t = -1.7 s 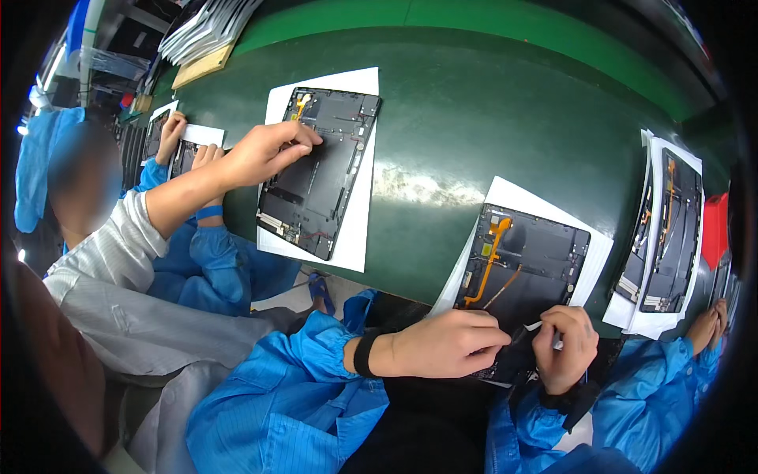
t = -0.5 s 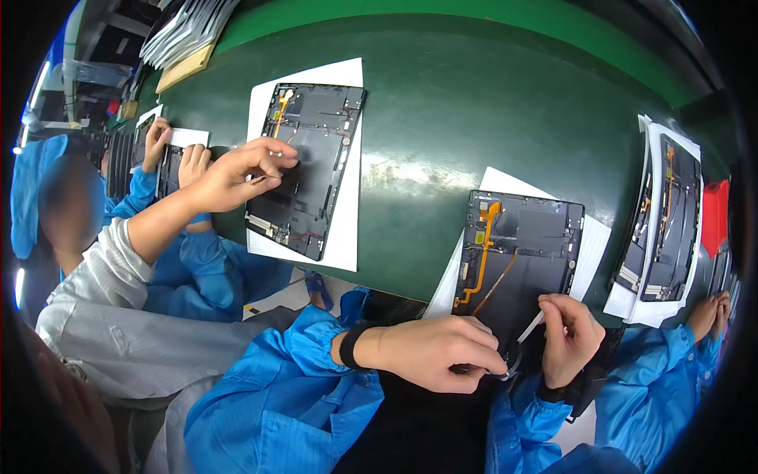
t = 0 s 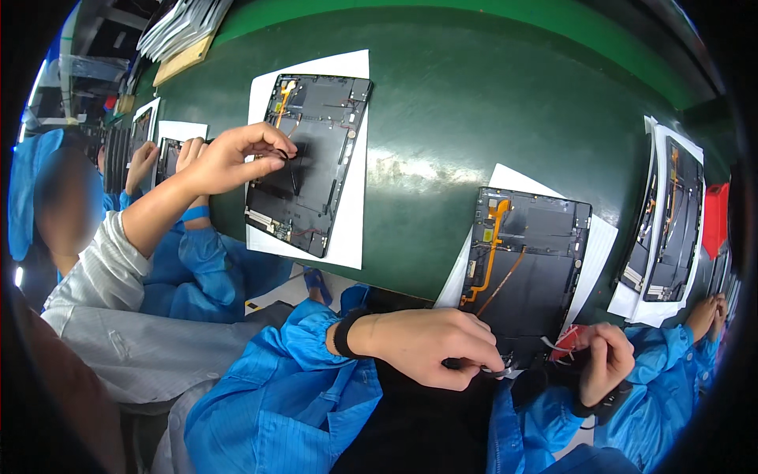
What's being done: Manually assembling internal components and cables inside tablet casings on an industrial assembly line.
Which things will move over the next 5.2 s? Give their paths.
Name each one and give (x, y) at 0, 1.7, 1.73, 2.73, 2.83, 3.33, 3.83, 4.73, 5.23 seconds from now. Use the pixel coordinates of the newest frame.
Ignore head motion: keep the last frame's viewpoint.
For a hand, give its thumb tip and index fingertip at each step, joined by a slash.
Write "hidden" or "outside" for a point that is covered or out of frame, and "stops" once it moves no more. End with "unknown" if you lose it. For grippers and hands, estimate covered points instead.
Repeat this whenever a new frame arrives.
black tablet casing with orange cable: (525, 275) (526, 275) (526, 276) (511, 276) (511, 276) (508, 277) stops
white protective sheet: (526, 267) (525, 269) (524, 270) (507, 273) (507, 273) (505, 275) (504, 276) (504, 275) (496, 280)
black tape strip: (507, 364) (555, 274) (554, 273) (533, 249) (533, 249) (529, 250) (527, 250) (526, 247) hidden
left hand: (472, 374)/(497, 373) (476, 339)/(500, 318) (475, 343)/(499, 322) (456, 366)/(498, 348) (455, 366)/(498, 348) (460, 361)/(495, 344) (469, 352)/(503, 325) (493, 315)/(527, 279) (497, 299)/(529, 253)
right hand: (593, 337)/(591, 333) (564, 278)/(571, 270) (563, 276)/(570, 268) (545, 257)/(550, 249) (545, 257)/(550, 249) (543, 258)/(547, 251) (540, 257)/(544, 251) (541, 256)/(545, 249) (562, 240)/(554, 229)

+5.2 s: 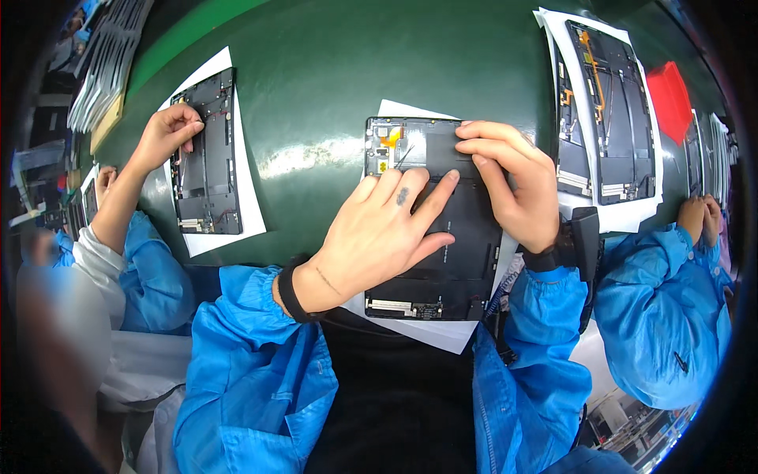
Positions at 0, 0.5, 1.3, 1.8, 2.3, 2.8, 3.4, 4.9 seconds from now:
black tablet casing with orange cable: (436, 217) (424, 217) (406, 216) (409, 217) (417, 220) (427, 224) (435, 228) (226, 167)
white protective sheet: (432, 223) (422, 223) (406, 225) (409, 223) (414, 226) (422, 226) (425, 226) (228, 171)
left hand: (435, 240)/(451, 182) (429, 243)/(444, 191) (394, 301)/(417, 273) (406, 232)/(417, 188) (351, 233)/(341, 227) (358, 230)/(351, 229) (382, 260)/(359, 218) (164, 213)/(148, 199)
right hand: (481, 157)/(465, 147) (467, 164)/(452, 154) (455, 160)/(442, 151) (453, 164)/(442, 155) (468, 162)/(461, 151) (459, 156)/(465, 127) (491, 147)/(490, 129) (498, 151)/(490, 141)

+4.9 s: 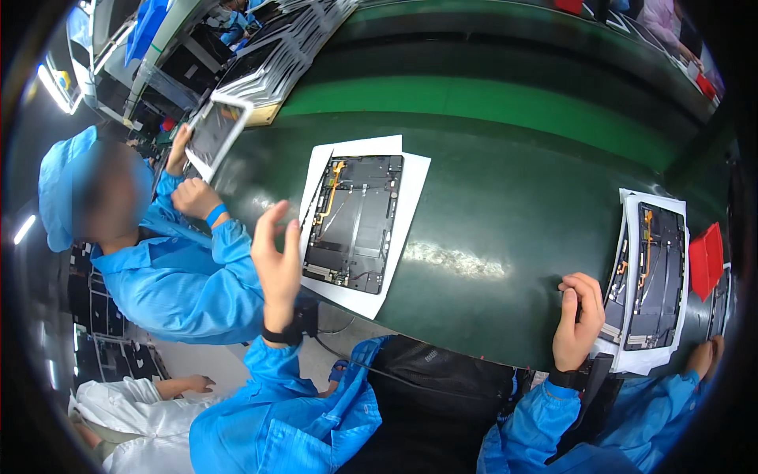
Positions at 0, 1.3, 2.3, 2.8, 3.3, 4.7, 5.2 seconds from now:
black tablet casing with orange cable: (656, 276) (656, 276) (656, 276) (656, 276) (656, 276) (600, 326) (487, 348)
white protective sheet: (654, 280) (654, 280) (654, 280) (654, 280) (657, 293) (588, 321) (485, 348)
left hand: (297, 227)/(288, 208) (589, 225)/(590, 227) (587, 249)/(590, 249) (590, 242)/(591, 243) (583, 259)/(586, 258) (534, 364)/(552, 331) (437, 378)/(416, 373)
right hand: (569, 289)/(566, 281) outside/(595, 326) unknown

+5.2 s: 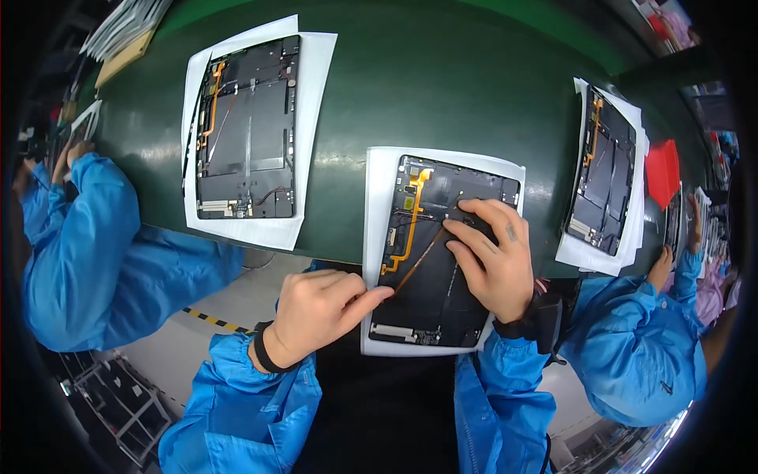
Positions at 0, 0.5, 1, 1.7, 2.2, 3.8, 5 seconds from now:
black tape strip: hidden hidden hidden (414, 281) (416, 286) (413, 281) (441, 233)
white tape backing strip: hidden hidden hidden (417, 280) (418, 286) (499, 269) hidden
left hand: (386, 298)/(358, 298) (396, 273)/(412, 240) (414, 305)/(433, 293) (409, 300)/(421, 297) (406, 311)/(419, 299) (401, 301)/(405, 291) (399, 304)/(412, 276)
right hand: (456, 245)/(453, 223) (449, 229)/(456, 213) (447, 243)/(452, 233) (429, 301)/(428, 283) (425, 302)/(425, 292) (523, 277)/(525, 267) (454, 244)/(459, 234)

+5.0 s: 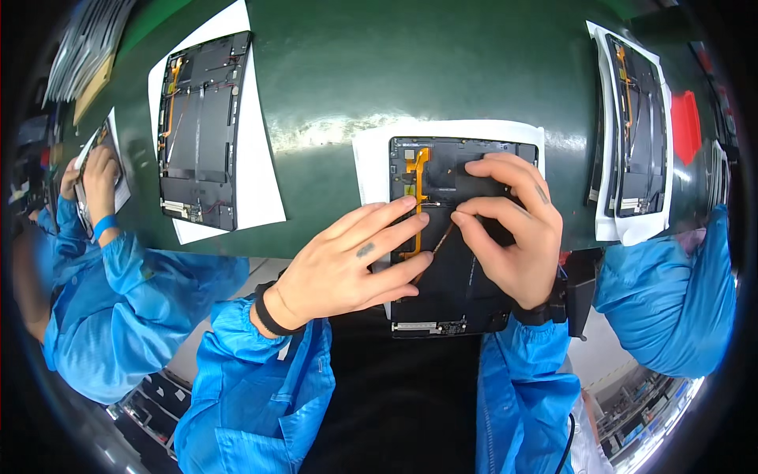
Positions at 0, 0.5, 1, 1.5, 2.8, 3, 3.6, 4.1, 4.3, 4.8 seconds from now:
black tape strip: hidden hidden hidden hidden (465, 310) (463, 309) (467, 307) (451, 347) (454, 349) (485, 331)
white tape backing strip: hidden hidden hidden hidden (465, 303) (466, 303) (467, 299) (495, 322) hidden hidden
left hand: (410, 289)/(421, 259) (401, 306)/(429, 268) (417, 295)/(443, 246) (420, 288)/(449, 237) (446, 320)/(459, 315) (453, 322)/(462, 312) (449, 325)/(463, 311) (412, 368)/(441, 356) (415, 372)/(442, 357) (418, 282)/(428, 252)
right hand: (465, 219)/(470, 209) (465, 210)/(473, 203) (468, 211)/(474, 205) (467, 209)/(472, 203) (469, 329)/(472, 320) (459, 330)/(464, 318) (480, 312)/(484, 303) (557, 284)/(559, 279) (594, 292)/(595, 280) (487, 322)/(486, 310)

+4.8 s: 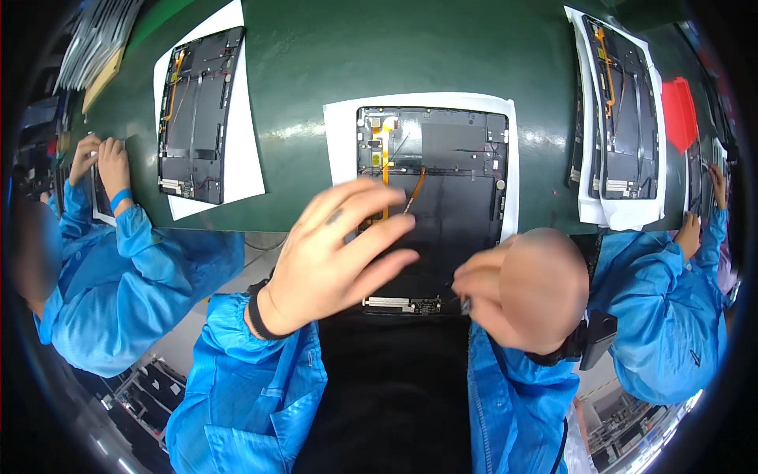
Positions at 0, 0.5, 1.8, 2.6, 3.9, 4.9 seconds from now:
black tape strip: (463, 302) (450, 175) (441, 167) (441, 167) (451, 166) (452, 164)
left hand: (399, 257)/(406, 223) (392, 250)/(406, 212) (414, 315)/(445, 284) (418, 285)/(444, 251) (433, 228)/(452, 175) (375, 258)/(387, 248)
right hand: (467, 295)/(461, 276) (465, 178)/(469, 167) (462, 172)/(462, 162) (463, 173)/(463, 161) (468, 148)/(461, 123) (510, 159)/(508, 138)

